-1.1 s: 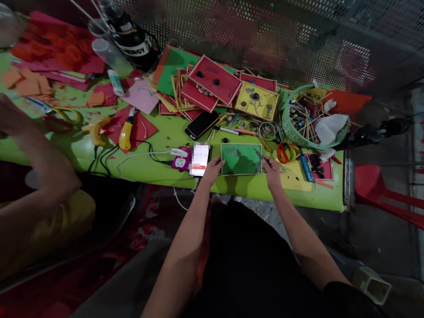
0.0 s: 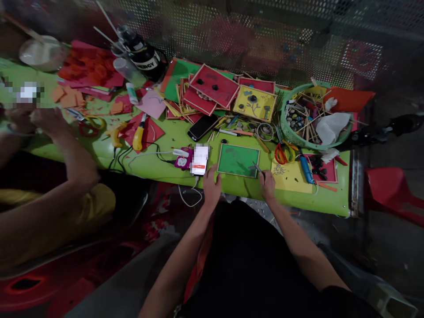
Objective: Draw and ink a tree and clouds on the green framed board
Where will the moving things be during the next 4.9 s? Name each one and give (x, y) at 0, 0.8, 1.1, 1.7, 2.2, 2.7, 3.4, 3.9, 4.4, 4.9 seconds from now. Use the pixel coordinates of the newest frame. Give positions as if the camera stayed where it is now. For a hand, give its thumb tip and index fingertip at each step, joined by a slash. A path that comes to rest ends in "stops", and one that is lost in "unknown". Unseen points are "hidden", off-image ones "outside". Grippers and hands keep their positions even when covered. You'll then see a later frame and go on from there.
dark drawing pen: (260, 170) (263, 166) (263, 166) (251, 157) stops
right hand: (260, 172)/(260, 175) (261, 168)/(263, 164) (260, 165)/(260, 167) (250, 158)/(251, 159) stops

